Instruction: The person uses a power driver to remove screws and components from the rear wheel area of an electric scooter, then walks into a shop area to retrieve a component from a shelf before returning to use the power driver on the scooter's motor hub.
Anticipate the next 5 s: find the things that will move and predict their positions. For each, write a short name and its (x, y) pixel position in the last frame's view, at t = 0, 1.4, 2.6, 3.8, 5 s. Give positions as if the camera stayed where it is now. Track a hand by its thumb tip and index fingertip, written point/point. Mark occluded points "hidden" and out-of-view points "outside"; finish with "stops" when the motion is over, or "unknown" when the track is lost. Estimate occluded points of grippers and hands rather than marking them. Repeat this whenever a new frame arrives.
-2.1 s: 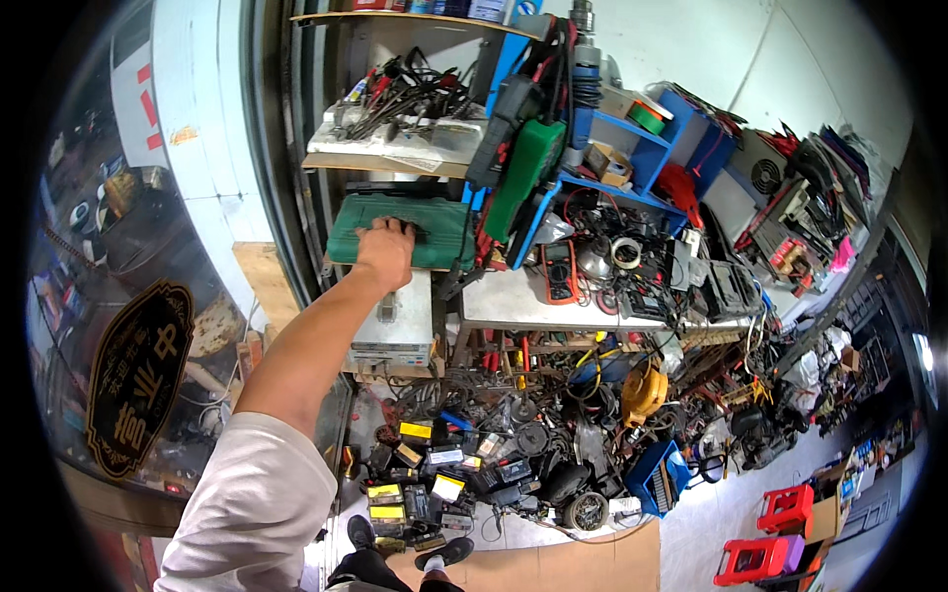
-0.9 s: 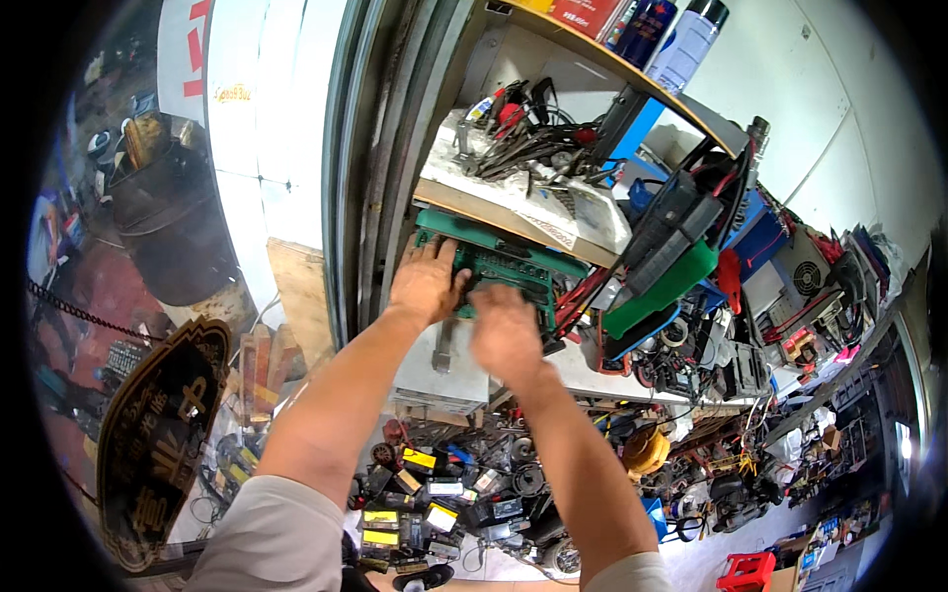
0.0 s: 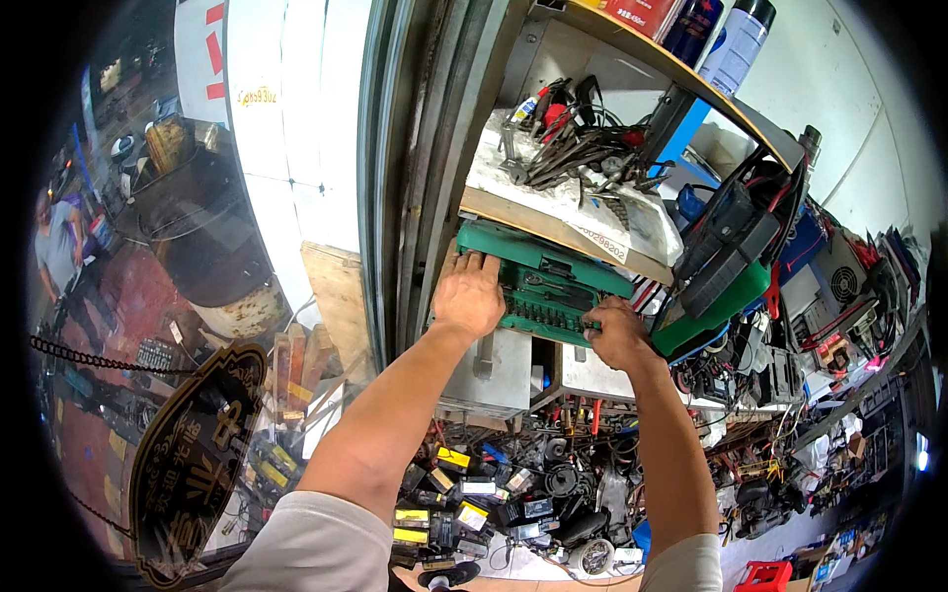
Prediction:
left hand: (492, 284)/(490, 256) (472, 279)/(471, 262) outside unknown
right hand: (591, 335)/(588, 319) (539, 583)/(538, 579) outside unknown

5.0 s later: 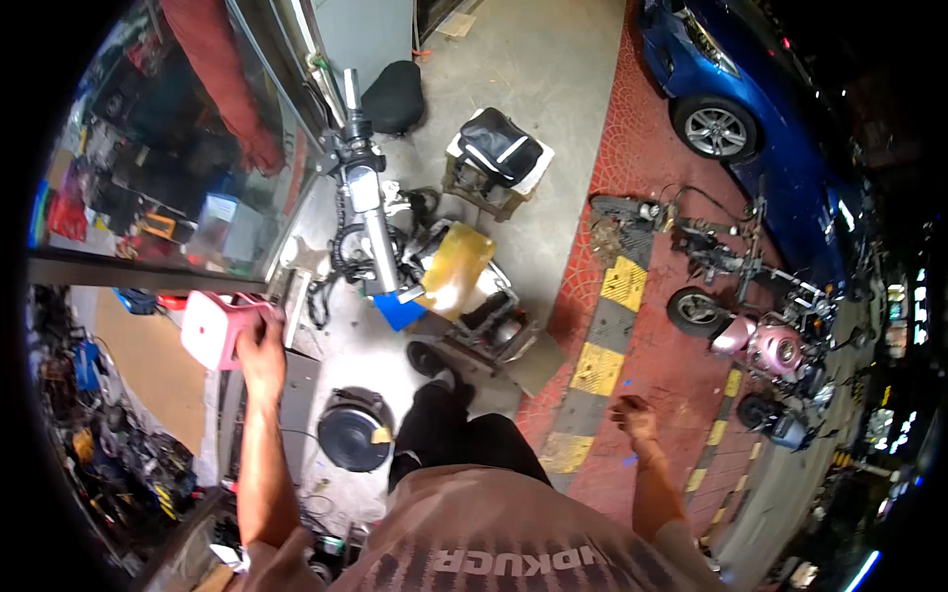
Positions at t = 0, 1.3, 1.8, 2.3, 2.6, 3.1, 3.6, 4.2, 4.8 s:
silver T-handle socket wrench: hidden hidden hidden (559, 255) (627, 256) (667, 408) (630, 536) outside outside
right hand: (621, 409)/(619, 407) (505, 256)/(508, 254) (484, 261)/(485, 262) (573, 254)/(573, 257) (613, 253)/(619, 269) (669, 400)/(659, 408) (639, 532)/(638, 525) outside outside

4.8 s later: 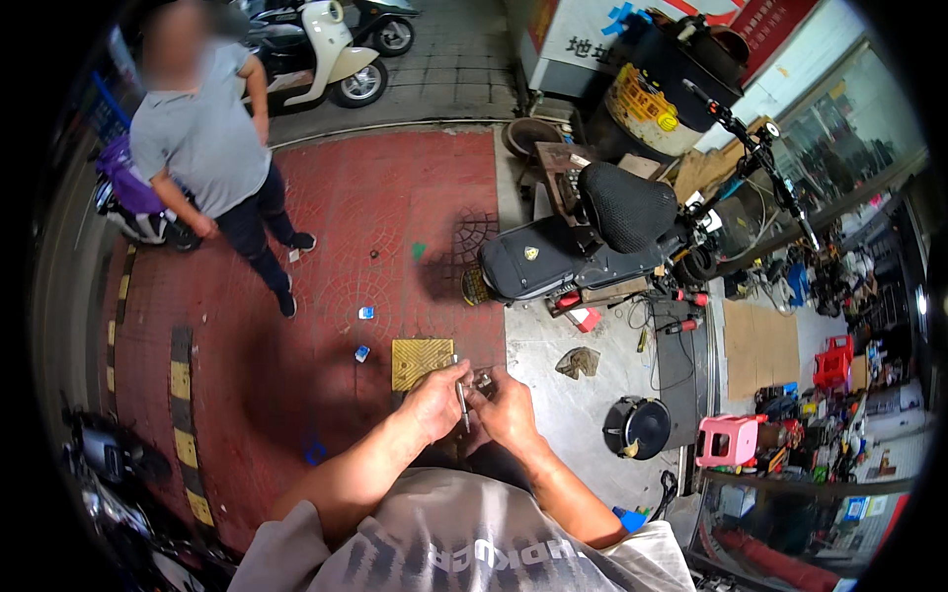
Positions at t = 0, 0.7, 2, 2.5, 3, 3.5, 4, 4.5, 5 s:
silver T-handle socket wrench: (462, 400) (408, 280) hidden (471, 247) (482, 250) (479, 251) (476, 252) (478, 250) (484, 248)
white cigarette: hidden (659, 185) (600, 188) hidden hidden hidden hidden hidden hidden
left hand: (465, 360)/(468, 368) (416, 269)/(425, 278) (562, 220)/(565, 220) (479, 248)/(462, 244) (489, 252)/(478, 247) (484, 249)/(476, 248) (480, 254)/(473, 250) (482, 253)/(476, 249) (497, 255)/(490, 259)
right hand: (468, 391)/(483, 385) (666, 186)/(657, 182) (603, 203)/(610, 218) (475, 246)/(472, 250) (482, 253)/(484, 255) (479, 255)/(480, 255) (477, 255)/(477, 254) (480, 250)/(480, 255) (482, 241)/(481, 242)

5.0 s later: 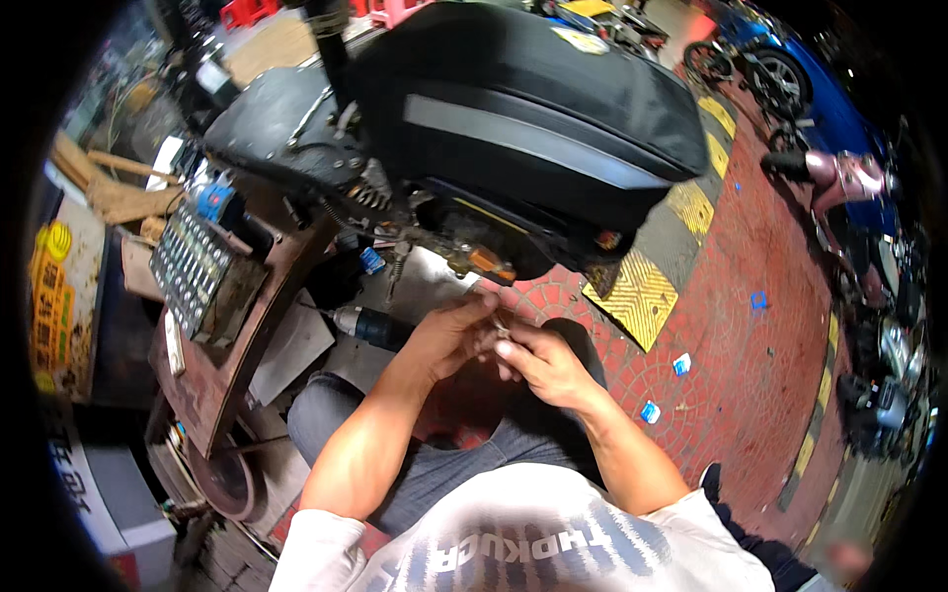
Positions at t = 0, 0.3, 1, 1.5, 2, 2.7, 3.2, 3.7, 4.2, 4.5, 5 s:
silver T-handle socket wrench: (499, 332) (487, 305) (463, 297) (461, 295) (457, 291) (463, 300) (454, 293) hidden hidden hidden hidden
left hand: (486, 296)/(499, 306) (481, 306)/(487, 303) (454, 287)/(447, 293) (459, 290)/(451, 293) (450, 288)/(443, 284) (455, 281)/(446, 285) (458, 278)/(459, 286) (450, 275)/(479, 276) (480, 273)/(498, 286) (484, 269)/(507, 283) (481, 273)/(508, 284)
right hand: (502, 342)/(492, 352) (491, 321)/(492, 317) (472, 314)/(473, 306) (457, 311)/(457, 302) (460, 309)/(458, 302) (465, 315)/(461, 313) (454, 295)/(447, 319) (470, 286)/(459, 286) (478, 291)/(476, 315) (485, 290)/(486, 312) (494, 295)/(504, 319)

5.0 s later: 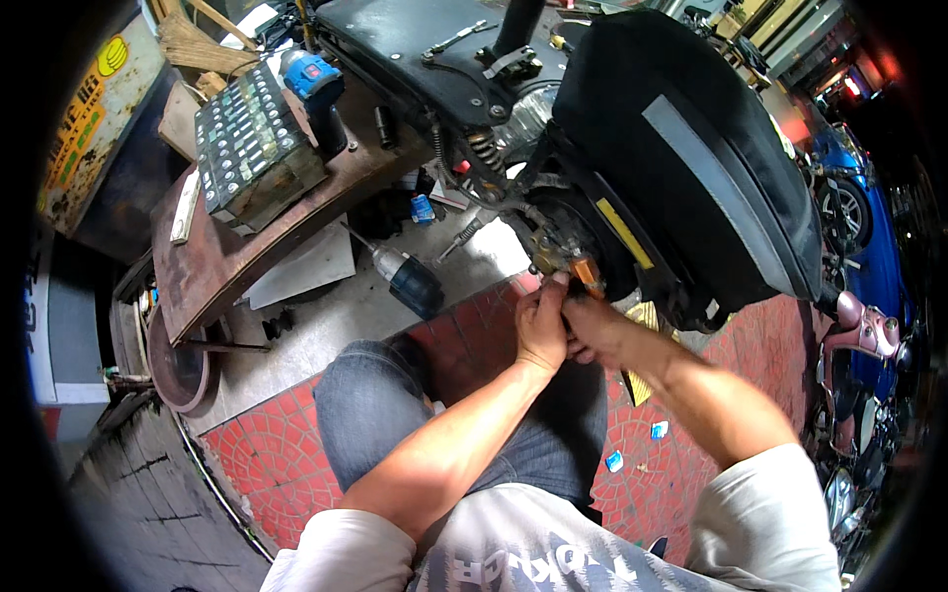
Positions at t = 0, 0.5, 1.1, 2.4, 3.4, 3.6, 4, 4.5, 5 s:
silver T-handle socket wrench: hidden (553, 308) hidden (517, 294) (397, 6) (420, 19) stops
left hand: (553, 274)/(570, 296) (540, 279)/(561, 298) (529, 286)/(549, 279) (508, 283)/(521, 309) (378, 24)/outside (390, 55)/(393, 33) (396, 253)/(382, 277) (356, 239)/(371, 253) (353, 246)/(364, 258)
right hand: (551, 300)/(551, 327) (560, 307)/(551, 337) (509, 300)/(534, 244) (543, 273)/(538, 278) (613, 364)/(613, 333) (584, 376)/(585, 345) (529, 392)/(528, 369) (463, 377)/(468, 358) (420, 347)/(434, 315)

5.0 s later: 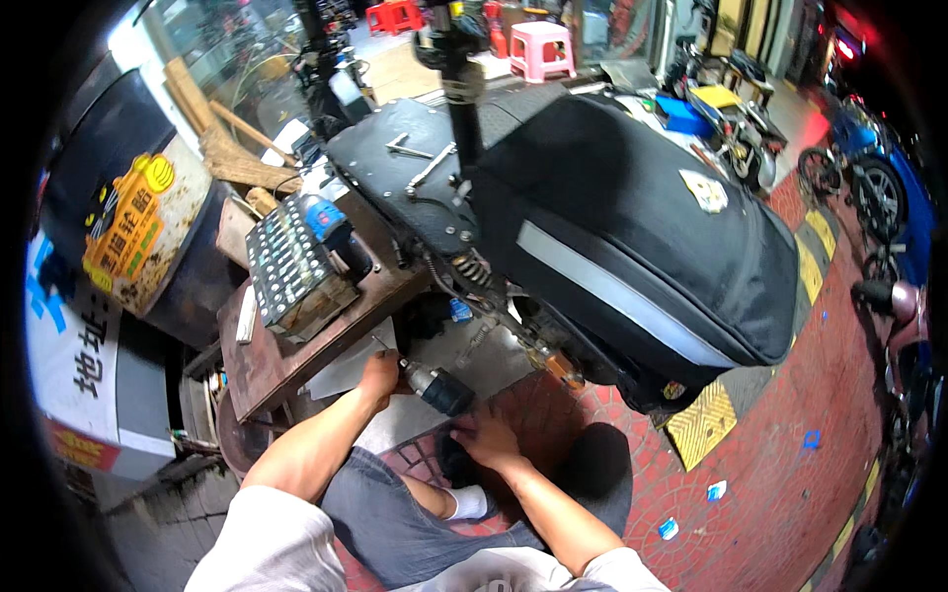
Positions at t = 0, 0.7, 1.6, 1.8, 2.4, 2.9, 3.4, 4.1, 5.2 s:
dark cordless power driver with silver nose: (440, 389) (503, 461) (547, 472) (527, 458) (489, 443) (501, 452) (506, 450) (532, 459) (535, 446)
long metal bolt: hidden hidden hidden hidden hidden hidden (544, 369) hidden (343, 263)
left hand: (394, 350)/(405, 360) (507, 407)/(497, 419) (515, 380)/(506, 400) (503, 374)/(499, 391) (500, 365)/(492, 369) (523, 376)/(522, 377) (556, 372)/(533, 375) (539, 365)/(533, 364) (376, 272)/(371, 265)
right hand: (458, 435)/(471, 407) (462, 468)/(478, 432) (476, 465)/(484, 418) (451, 449)/(470, 399) (447, 444)/(469, 399) (472, 452)/(497, 406) (496, 460)/(511, 413) (528, 461)/(527, 436) (515, 453)/(551, 420)

